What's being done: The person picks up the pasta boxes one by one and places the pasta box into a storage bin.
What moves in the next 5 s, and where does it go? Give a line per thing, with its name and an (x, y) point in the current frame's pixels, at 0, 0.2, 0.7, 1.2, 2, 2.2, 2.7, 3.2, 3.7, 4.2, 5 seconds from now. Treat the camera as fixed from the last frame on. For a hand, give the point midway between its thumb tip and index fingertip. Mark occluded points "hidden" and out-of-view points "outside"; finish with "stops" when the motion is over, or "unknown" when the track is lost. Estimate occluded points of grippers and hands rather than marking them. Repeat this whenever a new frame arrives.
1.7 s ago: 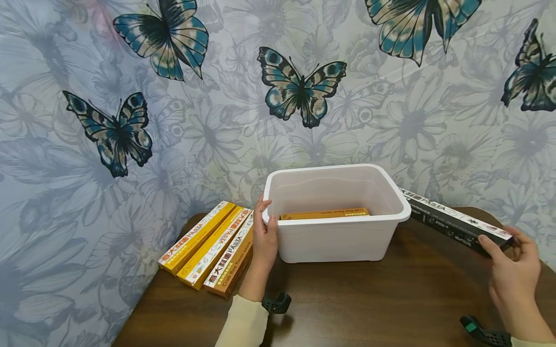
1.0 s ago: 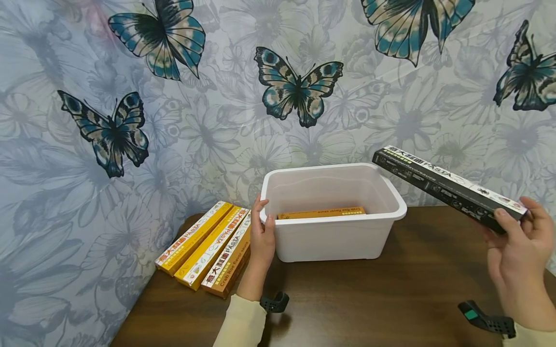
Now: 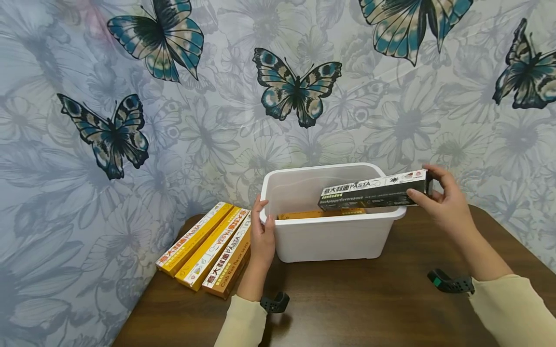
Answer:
black pasta box: (375, 192) (363, 198) (343, 200) (324, 209) stops
orange-brown pasta box: (230, 256) (230, 256) (230, 256) (230, 256) (230, 256) (230, 256) (230, 256) (230, 256) (230, 256) (238, 246) (238, 249)
left hand: (269, 211) (270, 210) (269, 210) (269, 210) (269, 210) (269, 210) (269, 209) (264, 212) (243, 241) (229, 260) (222, 276)
right hand: (418, 179) (403, 181) (383, 182) (376, 185) (389, 193) (390, 197) (393, 202) stops

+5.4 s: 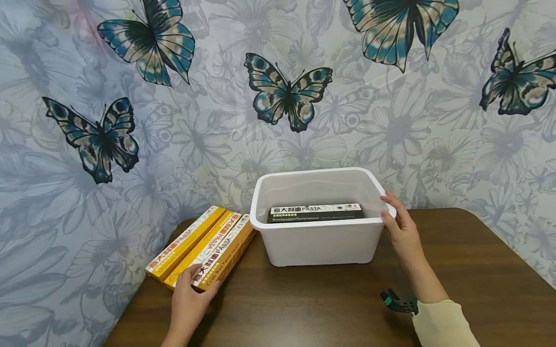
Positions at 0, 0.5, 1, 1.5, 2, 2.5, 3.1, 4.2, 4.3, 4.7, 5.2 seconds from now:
orange-brown pasta box: (225, 253) (221, 251) (219, 251) (213, 240) (211, 217) (230, 213) (244, 210) (283, 210) (286, 210) (303, 211) (319, 219)
left hand: (207, 276) (198, 268) (193, 267) (182, 259) (175, 242) (184, 237) (190, 224) (232, 198) (238, 198) (257, 201) (272, 206)

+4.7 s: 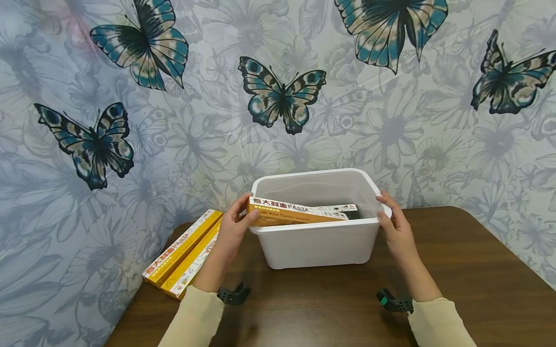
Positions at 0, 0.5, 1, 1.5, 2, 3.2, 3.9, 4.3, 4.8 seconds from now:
orange-brown pasta box: (299, 213) (316, 220) stops
yellow pasta box: (198, 256) (198, 256) (198, 256) (198, 256) (198, 256) (205, 250) (206, 250) (206, 247) (202, 243)
left hand: (253, 203) (268, 208) (266, 210) (260, 217) (240, 233) (186, 264) (185, 270) (186, 263) (176, 253)

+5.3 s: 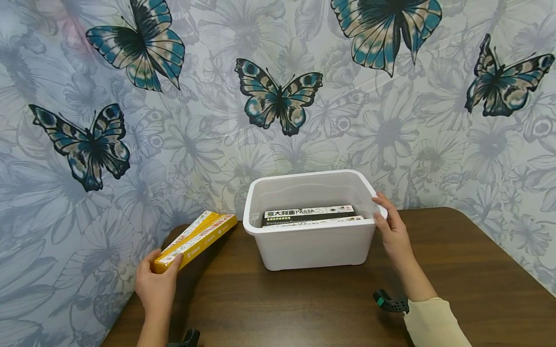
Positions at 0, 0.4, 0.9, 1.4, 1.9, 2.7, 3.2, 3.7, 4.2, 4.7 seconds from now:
yellow pasta box: (195, 242) (191, 237) (189, 219) (207, 213) (232, 217) (236, 215) (257, 207) (270, 205) (289, 206) (308, 212)
left hand: (166, 254) (161, 249) (156, 241) (166, 238) (187, 237) (187, 235) (209, 213) (231, 201) (251, 198) (261, 196)

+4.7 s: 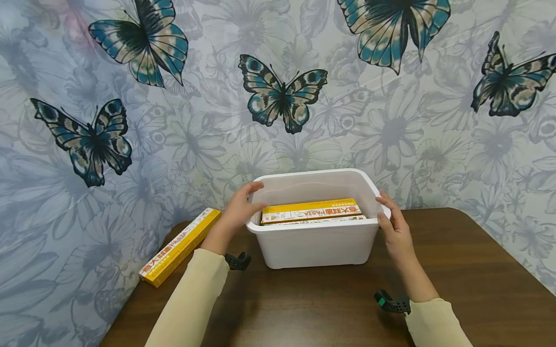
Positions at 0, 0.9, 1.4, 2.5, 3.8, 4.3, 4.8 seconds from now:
left hand: (264, 194) (257, 195) (253, 209) (193, 231) (153, 264) (154, 271) (154, 265)

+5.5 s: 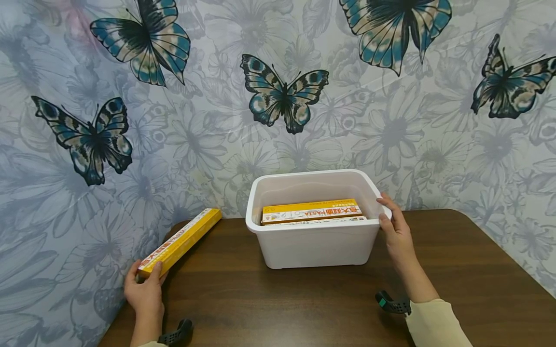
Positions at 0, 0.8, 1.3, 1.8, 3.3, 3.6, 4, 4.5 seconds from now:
yellow pasta box: (181, 242) (173, 225) (185, 205) (215, 205) (279, 210) (296, 212) (310, 212) (317, 217)
left hand: (145, 262) (139, 248) (142, 231) (158, 225) (227, 200) (246, 202) (260, 204) (266, 208)

